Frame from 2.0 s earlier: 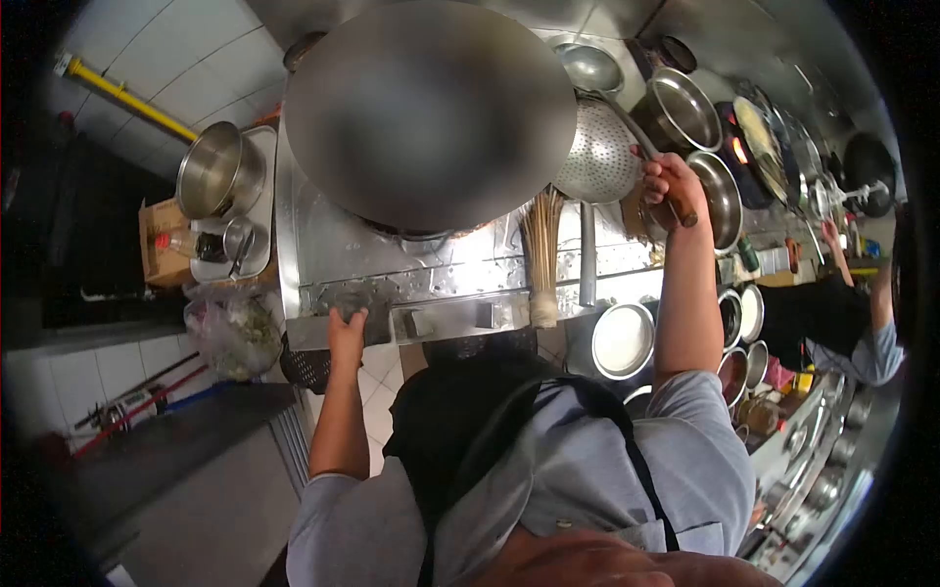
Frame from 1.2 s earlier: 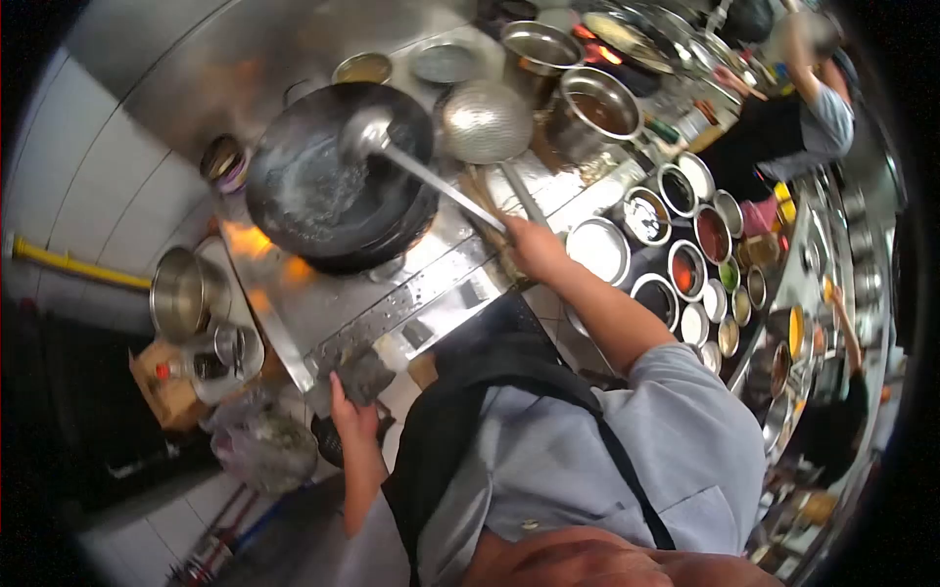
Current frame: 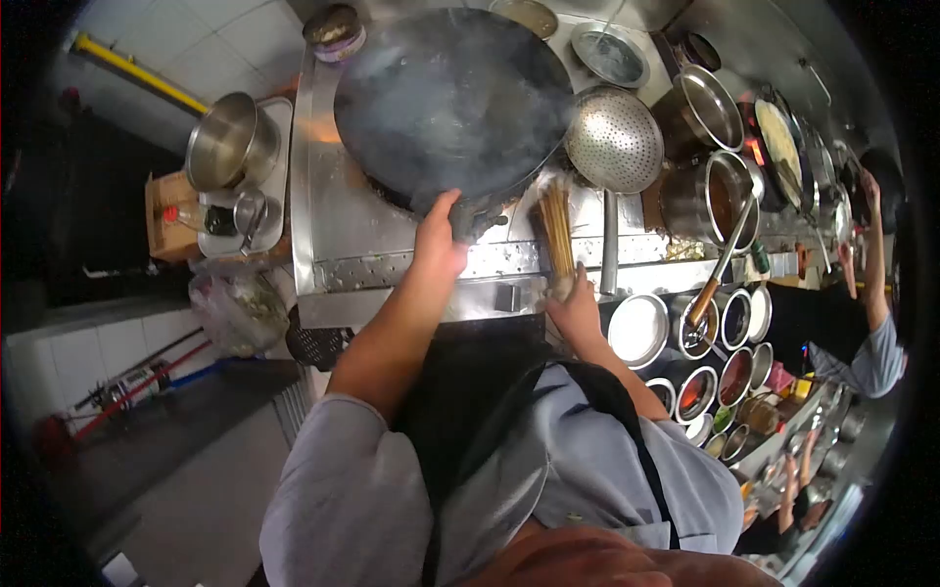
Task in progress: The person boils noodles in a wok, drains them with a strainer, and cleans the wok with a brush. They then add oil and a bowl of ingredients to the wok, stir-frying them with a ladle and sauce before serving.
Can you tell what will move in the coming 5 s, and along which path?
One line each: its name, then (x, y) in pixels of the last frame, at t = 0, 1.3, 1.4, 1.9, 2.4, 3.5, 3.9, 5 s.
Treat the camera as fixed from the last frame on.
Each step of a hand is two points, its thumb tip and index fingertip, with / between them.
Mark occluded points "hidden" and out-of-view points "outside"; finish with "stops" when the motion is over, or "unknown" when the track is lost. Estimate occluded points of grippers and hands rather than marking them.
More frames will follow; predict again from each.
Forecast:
black wok: (452, 109) (432, 106) (433, 104) (435, 105) (437, 106) (436, 125) (443, 152) (521, 120)
bamboo wok brush: (558, 242) (396, 97) (389, 137) (437, 133) (410, 124) (604, 234) (563, 107) (561, 105)
dark grey cloth: (470, 216) (448, 219) (449, 217) (447, 218) (444, 216) (431, 246) (414, 280) (494, 186)
left hand: (448, 190)/(459, 189) (443, 200)/(458, 200) (441, 198)/(457, 198) (439, 199)/(455, 203) (436, 196)/(449, 199) (436, 223)/(444, 225) (422, 262)/(431, 262) (519, 211)/(462, 223)
right hand: (554, 301)/(583, 264) (448, 120)/(433, 103) (460, 148)/(430, 126) (492, 137)/(468, 120) (468, 144)/(455, 130) (584, 301)/(620, 259) (575, 190)/(596, 129) (570, 166)/(582, 119)

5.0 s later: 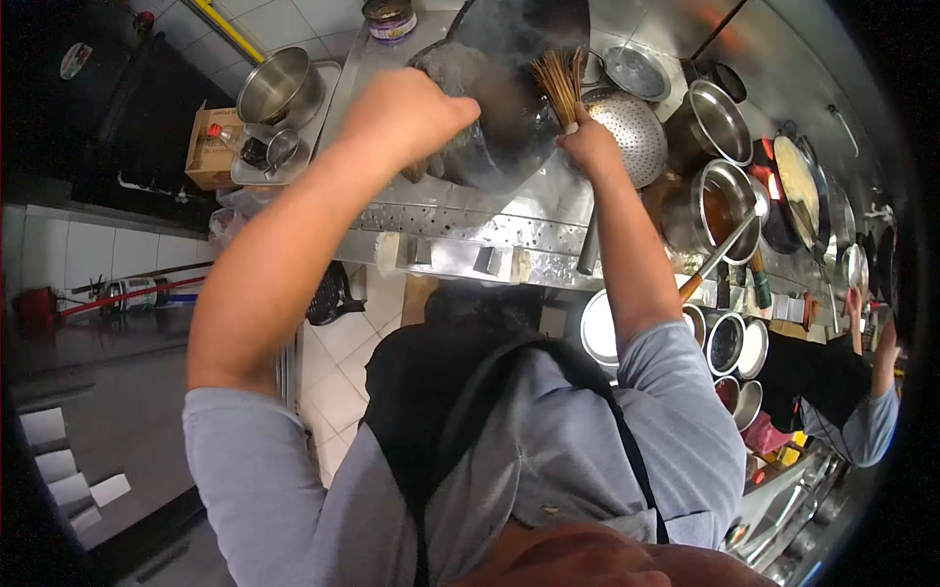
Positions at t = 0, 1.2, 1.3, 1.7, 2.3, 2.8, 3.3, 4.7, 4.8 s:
black wok: (507, 81) (478, 81) stops
bamboo wok brush: (562, 91) (537, 209) (540, 209) (549, 214) stops
dark grey cloth: (448, 95) (407, 218) (391, 238) hidden hidden hidden hidden hidden hidden
steel ingredient bowl: hidden hidden hidden outside outside outside outside (629, 402) (635, 404)
left hand: (462, 111)/(423, 126) (400, 193)/(412, 201) (390, 217)/(396, 225) (391, 241)/(379, 233) (477, 281)/(473, 267) (501, 533)/(507, 527) (492, 516)/(500, 508) (642, 437)/(644, 429) (651, 442)/(653, 433)
right hand: (560, 140)/(579, 103) (520, 258)/(547, 234) (521, 261)/(547, 237) (509, 368)/(525, 353) (493, 532)/(496, 526) (479, 545)/(483, 538) (493, 581)/(492, 571) (674, 472)/(674, 469) (674, 472)/(674, 468)

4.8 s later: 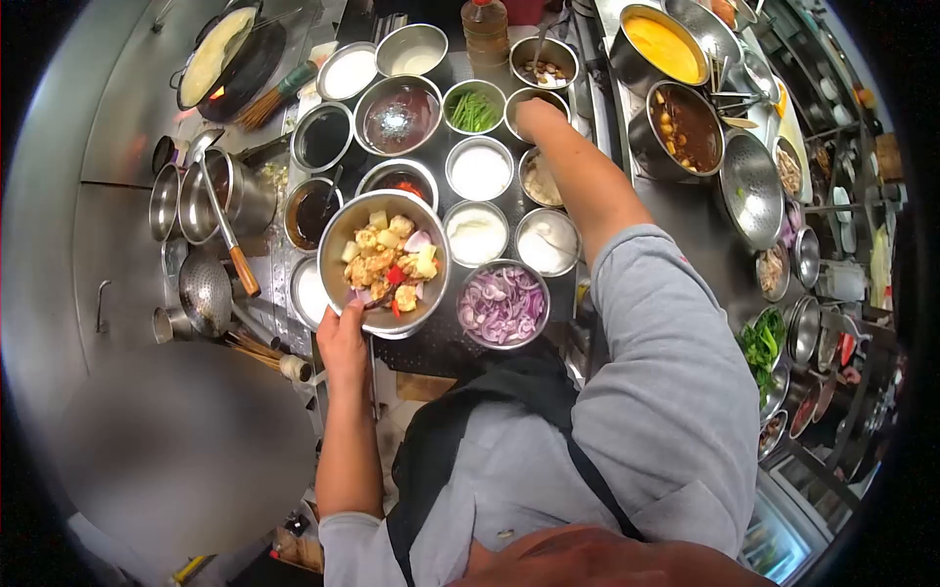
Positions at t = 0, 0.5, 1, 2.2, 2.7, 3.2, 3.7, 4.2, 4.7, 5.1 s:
bamboo wok brush: (272, 357) (272, 357) (272, 357) (272, 357) (272, 357) (272, 357) (272, 357) (257, 376) (166, 373) (233, 442)
steel ingredient bowl: (383, 261) (452, 168) (456, 174) (476, 123) (469, 133) (417, 261) (356, 446) (364, 491) stops
small metal spoon: (539, 51) (539, 51) hidden (537, 49) (536, 70) hidden hidden hidden hidden hidden
left hand: (355, 301)/(358, 285) (428, 186)/(430, 183) (430, 187)/(434, 185) (453, 131)/(455, 134) (446, 147)/(447, 147) (344, 328)/(352, 318) (335, 511)/(335, 503) (347, 533)/(348, 527) (334, 531)/(332, 526) (330, 529)/(328, 525)
right hand: (527, 124)/(525, 121) (503, 103)/(492, 94) (536, 61)/(537, 60) (566, 57)/(560, 53) (555, 68)/(556, 69) (500, 68)/(492, 59) (315, 435)/(319, 423) (285, 411)/(261, 380) (177, 380)/(163, 377) (226, 432)/(215, 429)

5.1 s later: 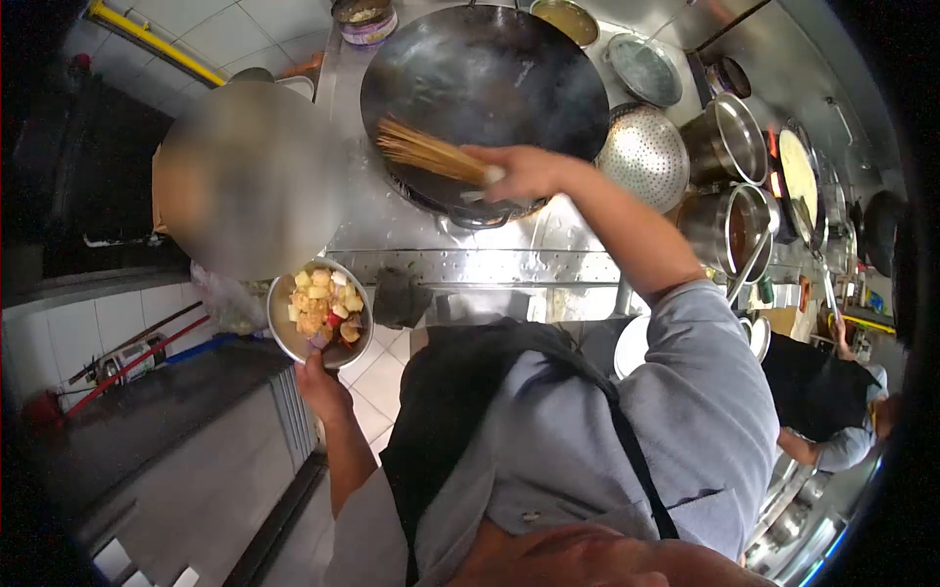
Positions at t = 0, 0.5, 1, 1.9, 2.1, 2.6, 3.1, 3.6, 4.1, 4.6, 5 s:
steel ladle with wooden handle: (754, 257) (754, 257) (754, 257) (754, 257) (754, 257) (763, 306) (754, 302) (773, 330) (765, 333) (758, 321) (683, 240)
bamboo wok brush: (438, 156) (438, 157) (599, 238) (567, 262) stops
steel ingredient bowl: (320, 313) (310, 303) (291, 298) (268, 377) (266, 325) (386, 238) (513, 215) (498, 196) (488, 183) (496, 162) (450, 181)
left hand: (316, 353)/(311, 336) (306, 342)/(302, 326) (280, 333)/(282, 323) (266, 410)/(270, 403) (264, 366)/(266, 359) (360, 280)/(364, 271) (477, 254)/(478, 249) (468, 233)/(465, 223) (456, 215)/(453, 203) (452, 183)/(458, 185) (406, 208)/(411, 204)
right hand: (501, 183)/(484, 142) (510, 192)/(486, 148) (569, 290)/(607, 260) (430, 285)/(415, 256) (696, 265)/(729, 255) (731, 337)/(732, 331) (749, 341)/(749, 338) (765, 359)/(760, 354) (756, 366)/(752, 358) (761, 372)/(750, 359) (708, 319)/(689, 294)

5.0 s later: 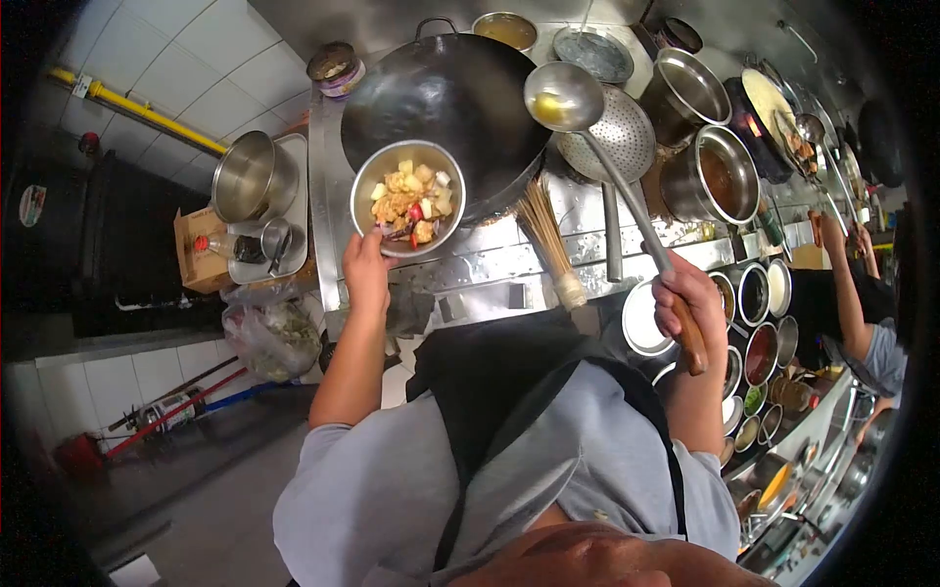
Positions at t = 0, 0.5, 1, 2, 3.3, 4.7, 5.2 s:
steel ladle with wooden handle: (627, 198) (524, 191) (558, 190) (749, 359) (770, 458) (530, 208) (540, 155)
steel ingredient bowl: (407, 198) (370, 222) (379, 210) (658, 300) (786, 387) (365, 169) (408, 112)
left hand: (373, 229)/(379, 225) (350, 253)/(354, 249) (353, 246)/(355, 241) (559, 255)/(566, 251) (737, 332)/(731, 333) (345, 168)/(352, 176) (384, 130)/(371, 123)
right hand: (669, 272)/(649, 251) (558, 261)/(545, 244) (593, 264)/(577, 245) (712, 398)/(712, 382) (756, 495)/(752, 476) (559, 254)/(547, 247) (556, 231)/(568, 207)

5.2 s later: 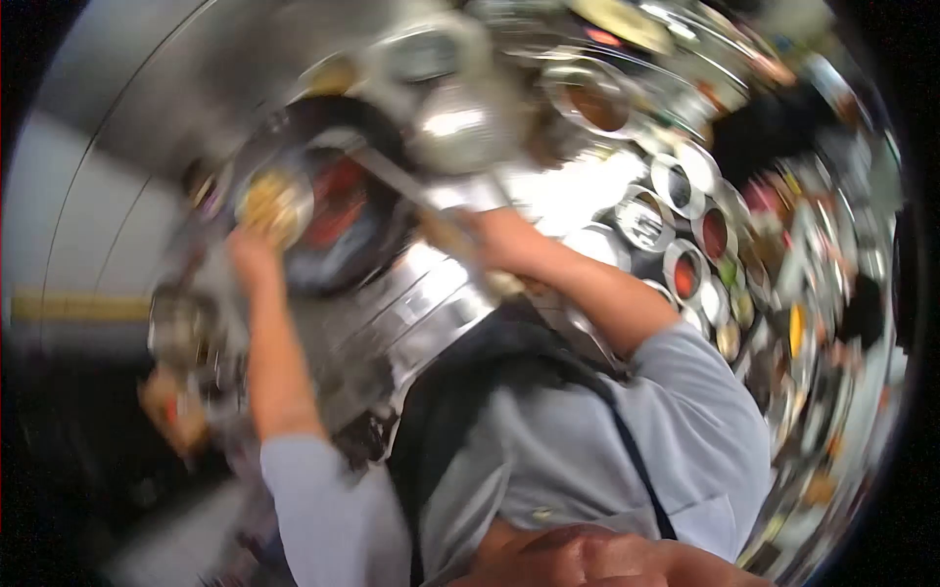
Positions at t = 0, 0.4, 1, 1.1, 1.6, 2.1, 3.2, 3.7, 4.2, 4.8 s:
steel ladle with wooden handle: (402, 185) (442, 175) (403, 224) (385, 223) (361, 204) hidden (434, 291) (373, 244) (397, 226) (414, 230)
steel ingredient bowl: (273, 205) (286, 150) (189, 284) (200, 320) (253, 382) (536, 284) (749, 424) (749, 424) (749, 424) hidden
left hand: (265, 229)/(251, 228) (252, 184)/(246, 185) (210, 305)/(212, 299) (224, 345)/(225, 338) (278, 406)/(281, 400) (452, 295)/(454, 286) (545, 389)/(540, 383) (357, 403)/(346, 403) (357, 381)/(344, 384) (369, 387)/(347, 384)
right hand: (453, 246)/(455, 216) (515, 234)/(484, 195) (499, 263)/(464, 227) (471, 261)/(438, 226) (446, 248)/(413, 211) (523, 304)/(518, 290) (641, 346)/(643, 331) (428, 265)/(407, 232) (459, 282)/(446, 259) (478, 278)/(468, 258)

